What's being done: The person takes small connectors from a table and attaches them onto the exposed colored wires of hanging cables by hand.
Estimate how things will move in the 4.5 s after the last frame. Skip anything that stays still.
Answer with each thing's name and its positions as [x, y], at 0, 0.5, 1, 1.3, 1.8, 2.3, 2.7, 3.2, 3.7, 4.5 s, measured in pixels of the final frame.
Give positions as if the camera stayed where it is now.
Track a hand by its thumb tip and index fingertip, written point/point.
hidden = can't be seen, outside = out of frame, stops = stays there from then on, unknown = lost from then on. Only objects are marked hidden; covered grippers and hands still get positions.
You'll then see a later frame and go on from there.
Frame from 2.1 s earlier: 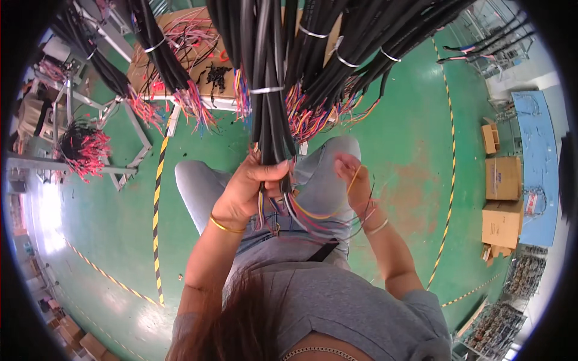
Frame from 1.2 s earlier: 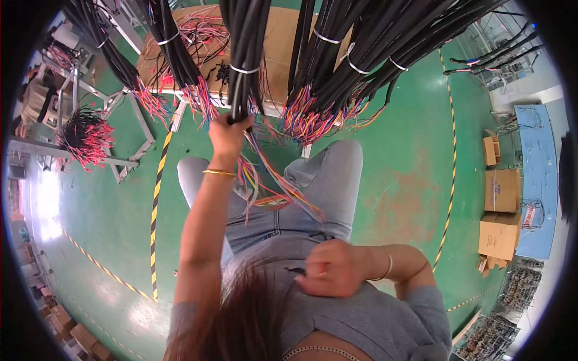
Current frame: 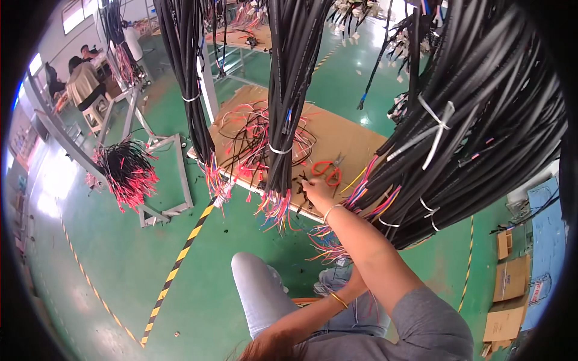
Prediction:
tied bundle of black cables with colored wire ends: hidden hidden [360, 214] [352, 209] [359, 228] [376, 244] [368, 241] [363, 242] [358, 244] [366, 242]
left hand: [388, 273]/[385, 257] [377, 281]/[379, 270] [358, 283]/[362, 259] [345, 254]/[352, 253] [353, 283]/[360, 277] [371, 288]/[378, 277] [389, 291]/[380, 294] [385, 294]/[373, 297] stops
right hand: [305, 181]/[310, 189] [298, 185]/[311, 198] [286, 211]/[289, 211] [355, 314]/[358, 311] [375, 285]/[391, 277] [388, 322]/[383, 332] [402, 315]/[402, 304] [389, 309]/[395, 307] [393, 304]/[396, 302] [395, 306]/[401, 305]

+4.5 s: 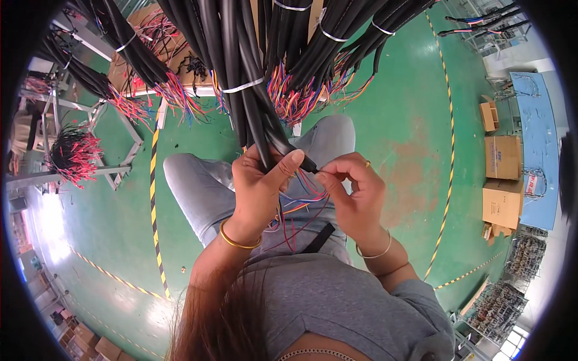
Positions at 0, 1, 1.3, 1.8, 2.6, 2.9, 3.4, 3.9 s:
tied bundle of black cables with colored wire ends: [247, 97] [247, 92] [252, 92] [235, 92] [235, 93] [239, 92] stops
left hand: [303, 154]/[291, 164] [287, 148]/[287, 150] [288, 150]/[299, 141] [282, 145]/[279, 161] [287, 144]/[276, 158] [289, 147]/[279, 159] [293, 149]/[284, 165] [290, 149]/[295, 160]
right hand: [328, 175]/[334, 172] [327, 187]/[319, 179] [319, 199]/[313, 190] [347, 183]/[355, 161] [323, 158]/[321, 161] [328, 153]/[322, 172] [330, 183]/[331, 172] [331, 191]/[330, 185]

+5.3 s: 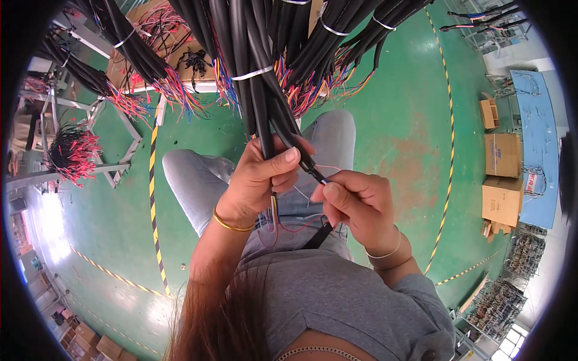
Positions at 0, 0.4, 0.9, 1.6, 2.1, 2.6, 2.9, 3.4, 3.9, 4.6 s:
tied bundle of black cables with colored wire ends: [256, 87] [247, 89] [240, 94] [245, 87] [249, 82] [256, 85] [256, 92] [232, 64] [246, 71] [265, 85]
left hand: [301, 148]/[308, 155] [310, 143]/[298, 158] [314, 146]/[303, 164] [313, 137]/[302, 152] [310, 127]/[299, 141] [297, 151]/[296, 156] [305, 164]/[294, 170] [282, 111]/[274, 125] [296, 122]/[284, 135] [301, 162]/[309, 157]
right hand: [335, 187]/[323, 195] [342, 167]/[349, 161] [337, 161]/[338, 158] [333, 169]/[348, 156] [325, 163]/[322, 160] [340, 163]/[337, 157] [312, 185]/[314, 183] [311, 220]/[301, 220] [326, 156]/[338, 134] [316, 176]/[286, 180]

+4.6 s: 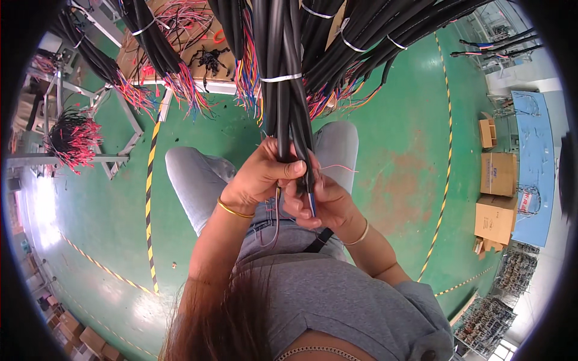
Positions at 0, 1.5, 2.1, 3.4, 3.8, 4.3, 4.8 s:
tied bundle of black cables with colored wire ends: [283, 90] [266, 82] [274, 92] [279, 86] [227, 57] [259, 80] [258, 86]
small black connector: hidden [313, 166] hidden hidden [254, 116] [288, 142] [288, 149]
left hand: [310, 168]/[318, 163] [303, 144]/[299, 150] [313, 162]/[305, 171] [311, 137]/[304, 139] [259, 104]/[253, 111] [283, 144]/[277, 148] [286, 150]/[285, 154]
right hand: [324, 183]/[294, 184] [329, 175]/[325, 164] [315, 186]/[328, 178] [356, 230]/[363, 230] [377, 251]/[381, 249] [298, 153]/[297, 146] [292, 159]/[302, 154]

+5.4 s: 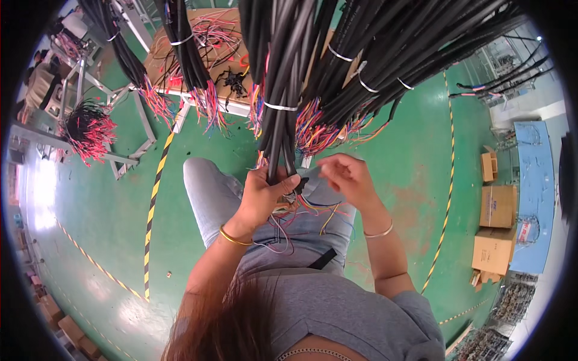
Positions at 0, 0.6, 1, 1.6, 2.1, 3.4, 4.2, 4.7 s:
tied bundle of black cables with colored wire ends: [280, 116] [286, 116] [283, 114] [296, 117] [289, 131] [284, 119] [283, 97] [285, 95]
left hand: [302, 179]/[293, 185] [294, 165]/[302, 178] [295, 163]/[301, 174] [303, 171]/[310, 180] [312, 208]/[311, 205] [310, 189]/[299, 174] [299, 173]/[301, 176] [310, 192]/[310, 182]
right hand: [322, 178]/[321, 166] [309, 167]/[314, 162] [315, 169]/[309, 164] [316, 188]/[303, 198] [331, 206]/[333, 223] [311, 191]/[319, 179] [311, 194]/[309, 193] [321, 185]/[315, 188]

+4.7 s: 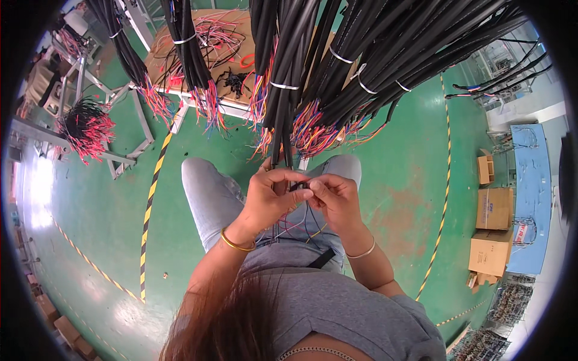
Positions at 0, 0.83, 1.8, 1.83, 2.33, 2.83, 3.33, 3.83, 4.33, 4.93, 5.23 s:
tied bundle of black cables with colored wire ends: [284, 96] [280, 93] hidden hidden hidden [290, 89] [285, 98] [273, 103] [278, 111] [282, 119] [285, 113]
left hand: [308, 192]/[308, 183] [296, 169]/[304, 181] [364, 174]/[366, 161] [364, 176]/[366, 163] [360, 187]/[366, 167] [298, 184]/[295, 144] [270, 185]/[278, 162] [240, 203]/[235, 177] [286, 166]/[286, 166] [297, 188]/[296, 178] [293, 180]/[298, 170]
right hand: [319, 185]/[312, 188] [326, 181]/[324, 163] [262, 70]/[262, 67] [264, 71]/[263, 67] [255, 88]/[247, 74] [325, 149]/[321, 148] [309, 177]/[310, 162] [258, 212]/[259, 215] [283, 212]/[281, 204] [277, 231]/[287, 232] [311, 214]/[308, 215]

